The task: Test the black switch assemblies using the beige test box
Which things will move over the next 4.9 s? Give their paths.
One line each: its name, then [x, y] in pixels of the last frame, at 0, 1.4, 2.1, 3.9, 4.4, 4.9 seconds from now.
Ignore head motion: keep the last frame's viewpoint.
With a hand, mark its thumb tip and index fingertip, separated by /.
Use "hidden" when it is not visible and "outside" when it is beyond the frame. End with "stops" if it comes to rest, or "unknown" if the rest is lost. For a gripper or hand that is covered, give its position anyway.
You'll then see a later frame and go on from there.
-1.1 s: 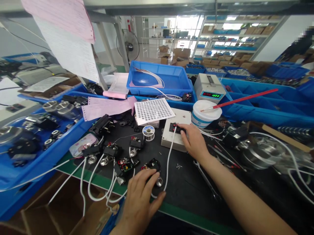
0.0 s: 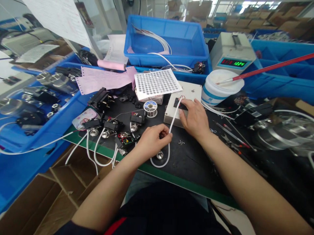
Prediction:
black switch assembly with white cable: hidden hidden hidden hidden [173, 141] [172, 134]
left hand: [171, 134]/[169, 138] [172, 136]/[170, 139] [172, 173]/[169, 171] unknown

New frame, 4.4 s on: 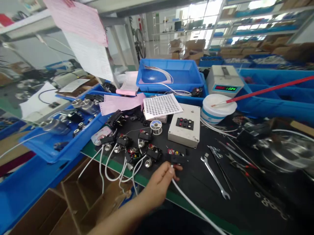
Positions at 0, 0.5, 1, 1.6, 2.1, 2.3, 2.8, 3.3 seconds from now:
left hand: [174, 167]/[181, 169] [176, 171]/[175, 160] [189, 135]/[194, 133] [177, 114]/[180, 114] [177, 116]/[179, 117] [177, 117]/[179, 118] [180, 117]/[183, 118] [181, 118]/[184, 120]

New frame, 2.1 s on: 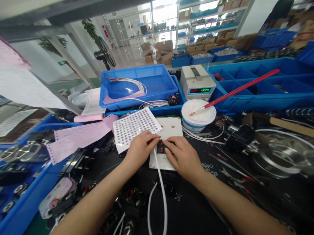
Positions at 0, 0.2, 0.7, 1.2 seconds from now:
left hand: [157, 139]/[160, 138] [157, 140]/[160, 140] [161, 139]/[164, 138] [163, 140]/[167, 141]

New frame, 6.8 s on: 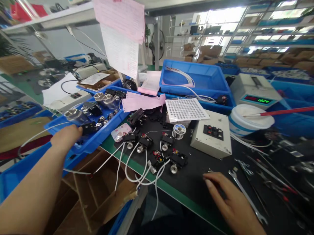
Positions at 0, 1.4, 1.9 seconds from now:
black switch assembly with white cable: [130, 140] [130, 140] [133, 151]
black switch assembly with white cable: [145, 143] [145, 143] [145, 152]
left hand: [84, 126]/[79, 129] [130, 157]/[134, 167] [150, 179]/[148, 177]
right hand: [207, 184]/[203, 178] [174, 160]/[173, 168] [164, 170]/[165, 168]

